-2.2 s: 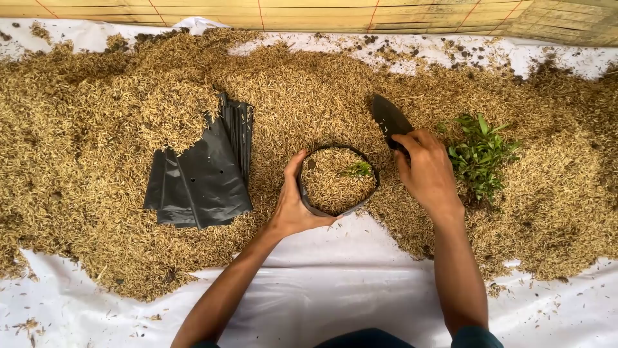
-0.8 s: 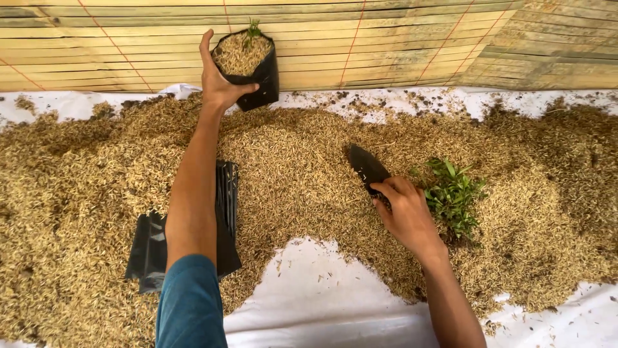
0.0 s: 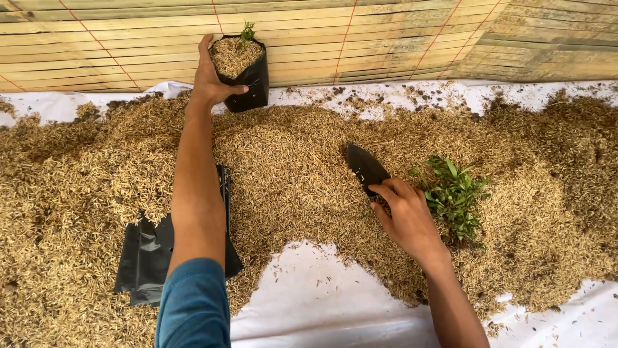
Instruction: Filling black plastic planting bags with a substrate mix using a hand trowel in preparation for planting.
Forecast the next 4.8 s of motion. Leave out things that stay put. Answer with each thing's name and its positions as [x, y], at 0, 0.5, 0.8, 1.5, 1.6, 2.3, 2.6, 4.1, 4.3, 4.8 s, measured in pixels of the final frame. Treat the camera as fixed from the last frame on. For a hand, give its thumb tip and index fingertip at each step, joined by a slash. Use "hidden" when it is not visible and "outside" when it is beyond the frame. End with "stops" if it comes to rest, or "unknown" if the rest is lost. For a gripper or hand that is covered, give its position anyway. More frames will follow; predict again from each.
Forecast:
dark hand trowel: [370, 173] [372, 172] [374, 171] [375, 173] [376, 174] [296, 105] [261, 102] [313, 103] [323, 105] [352, 86]
left hand: [245, 92]/[213, 31] [241, 73]/[228, 57] [242, 72]/[239, 68] [243, 89]/[241, 71] [241, 112]/[239, 96] [229, 237]/[205, 214] stops
right hand: [377, 205]/[372, 186] [378, 204]/[374, 185] [379, 205]/[375, 186] [388, 210]/[390, 176] [388, 214]/[393, 175] [332, 123]/[322, 105] [292, 102]/[274, 93] [332, 101]/[319, 105] [340, 108]/[332, 111] [381, 92]/[373, 74]

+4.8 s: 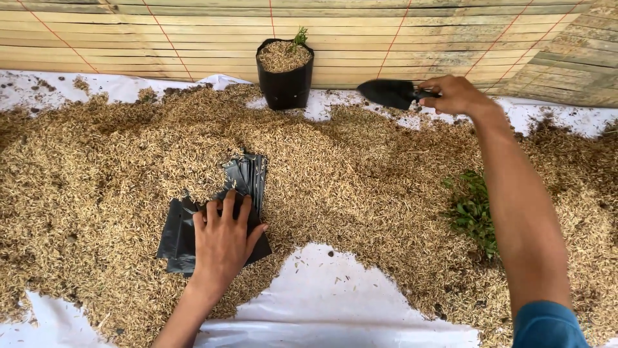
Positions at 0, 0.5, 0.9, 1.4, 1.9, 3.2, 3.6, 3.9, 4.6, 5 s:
dark hand trowel: [396, 94] [375, 115] [397, 108] [417, 100] [396, 121] [351, 117] [373, 115] [411, 117] [423, 130] [388, 141]
black plastic planting bag: [251, 222] [251, 222] [251, 222] [251, 222] [251, 222] [247, 208] [246, 208] [250, 209] [256, 218] [294, 229]
left hand: [266, 222]/[244, 196] [265, 221]/[244, 199] [266, 224]/[240, 202] [263, 262]/[240, 207] [255, 259]/[251, 234] [245, 258]/[246, 243] [246, 260]/[247, 242] [245, 256]/[249, 230] [241, 233]/[247, 210] [277, 209]/[283, 189]
right hand: [424, 102]/[418, 84] [380, 117]/[382, 120] [416, 109]/[412, 104] [443, 112]/[439, 106] [413, 130]/[408, 136] [375, 124]/[362, 118] [394, 124]/[389, 119] [437, 126]/[432, 116] [462, 159]/[465, 146] [402, 185]/[396, 171]

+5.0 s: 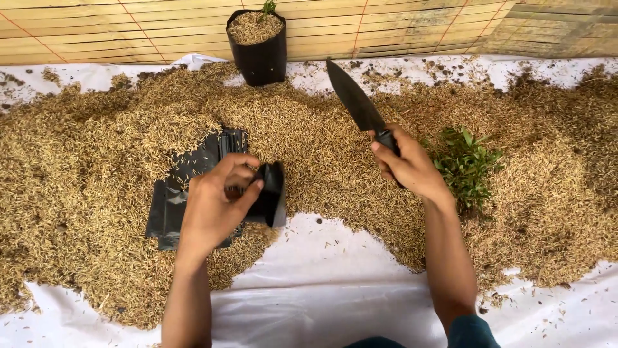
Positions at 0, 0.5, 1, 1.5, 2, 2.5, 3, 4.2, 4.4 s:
dark hand trowel: [361, 106] [330, 111] [357, 106] [334, 127] [322, 136] [332, 126] [329, 130] [326, 124] [324, 124]
black plastic planting bag: [263, 194] [313, 181] [324, 188] [321, 199] [320, 201] [322, 198] [319, 197] [312, 188] [311, 192]
left hand: [254, 182]/[257, 162] [299, 173]/[299, 150] [286, 204]/[307, 198] [304, 206]/[308, 196] [301, 200]/[302, 192] [284, 198]/[292, 194] [289, 208]/[286, 204] [321, 213]/[316, 210] [321, 181]/[305, 176]
right hand: [377, 149]/[372, 136] [323, 180]/[329, 140] [349, 178]/[349, 142] [349, 187]/[345, 152] [329, 204]/[344, 154] [356, 194]/[355, 144] [359, 193]/[354, 145] [355, 190]/[350, 144] [351, 191]/[346, 144]

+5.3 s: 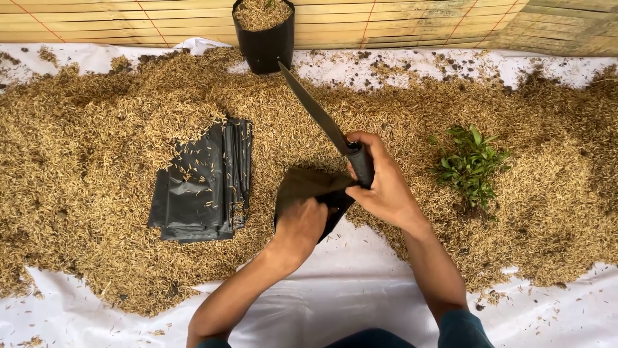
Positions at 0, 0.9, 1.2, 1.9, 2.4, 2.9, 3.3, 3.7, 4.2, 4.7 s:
dark hand trowel: [322, 118] [313, 129] [310, 131] [315, 128] [310, 134] [336, 118] [388, 121] [399, 141] [451, 168] [405, 149]
black plastic planting bag: [312, 195] [312, 214] [313, 217] [322, 215] [337, 227] [334, 229] [321, 243] [310, 244] [310, 224] [312, 223]
left hand: [312, 215]/[313, 226] [337, 234]/[320, 231] [330, 235]/[319, 237] [336, 248]/[314, 256] [337, 234]/[336, 235] [308, 201]/[316, 199] [308, 215]/[312, 208] [295, 214]/[306, 204] [296, 198]/[302, 191] [302, 192]/[309, 191]
right hand: [353, 187]/[348, 139] [350, 190]/[340, 147] [348, 192]/[340, 148] [352, 187]/[341, 144] [350, 188]/[336, 148] [363, 162]/[358, 137] [409, 159]/[404, 140] [424, 167]/[429, 145] [487, 170]/[489, 165] [426, 155]/[425, 150]

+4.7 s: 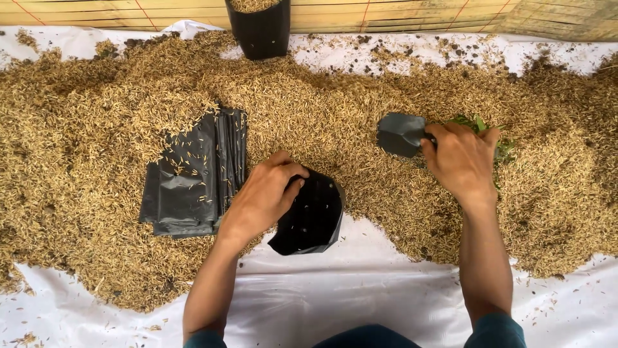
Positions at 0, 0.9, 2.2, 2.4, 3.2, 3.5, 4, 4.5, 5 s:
dark hand trowel: [406, 135] [400, 109] [388, 161] [419, 132] [401, 115] [406, 118] [389, 116] [414, 117] [413, 122]
black plastic planting bag: [309, 213] [327, 208] [328, 206] [321, 214] [323, 201] [323, 202] [329, 203] [334, 207] [328, 227]
left hand: [298, 181]/[305, 180] [300, 189]/[316, 176] [302, 185]/[310, 173] [300, 181]/[304, 176] [296, 182]/[303, 164] [293, 183]/[304, 166] [297, 185]/[311, 173] [313, 201]/[335, 180] [339, 196]/[346, 193]
right hand: [428, 141]/[426, 136] [423, 111]/[429, 99] [419, 148]/[421, 130] [452, 129]/[453, 109] [422, 111]/[423, 107] [427, 114]/[427, 104] [406, 115]/[402, 111] [440, 115]/[435, 105] [438, 120]/[432, 109]

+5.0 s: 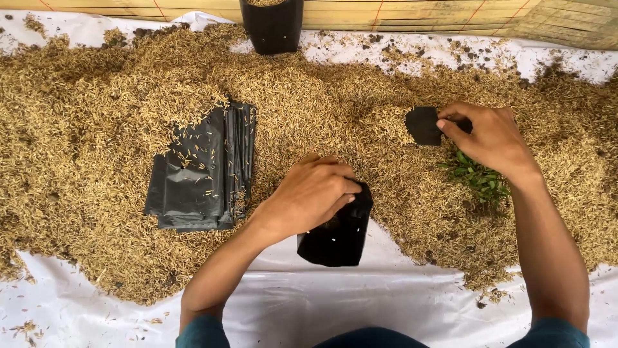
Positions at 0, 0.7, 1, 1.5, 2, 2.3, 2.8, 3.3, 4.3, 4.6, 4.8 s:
dark hand trowel: [422, 126] [399, 182] [382, 195] [443, 159] [402, 241] [366, 245] [346, 238] [365, 234] [354, 240] [371, 241] [380, 237]
black plastic planting bag: [335, 227] [353, 214] [347, 216] [333, 213] [325, 225] [321, 221] [323, 218] [333, 226] [330, 222] [335, 224] [340, 227]
left hand: [348, 196]/[354, 193] [332, 173]/[339, 174] [314, 190]/[325, 181] [327, 191]/[340, 168] [313, 189]/[316, 183] [314, 188]/[323, 180] [303, 199]/[320, 175] [324, 187]/[327, 185] [326, 186]/[332, 180] [323, 186]/[337, 175] [346, 191]/[350, 186]
right hand: [448, 124]/[442, 113] [423, 176]/[425, 164] [402, 185]/[409, 170] [434, 191]/[435, 159] [378, 233]/[376, 232] [345, 234]/[344, 226] [334, 228]/[331, 220] [356, 231]/[350, 226] [343, 232]/[337, 222] [360, 237]/[353, 228] [373, 238]/[365, 228]

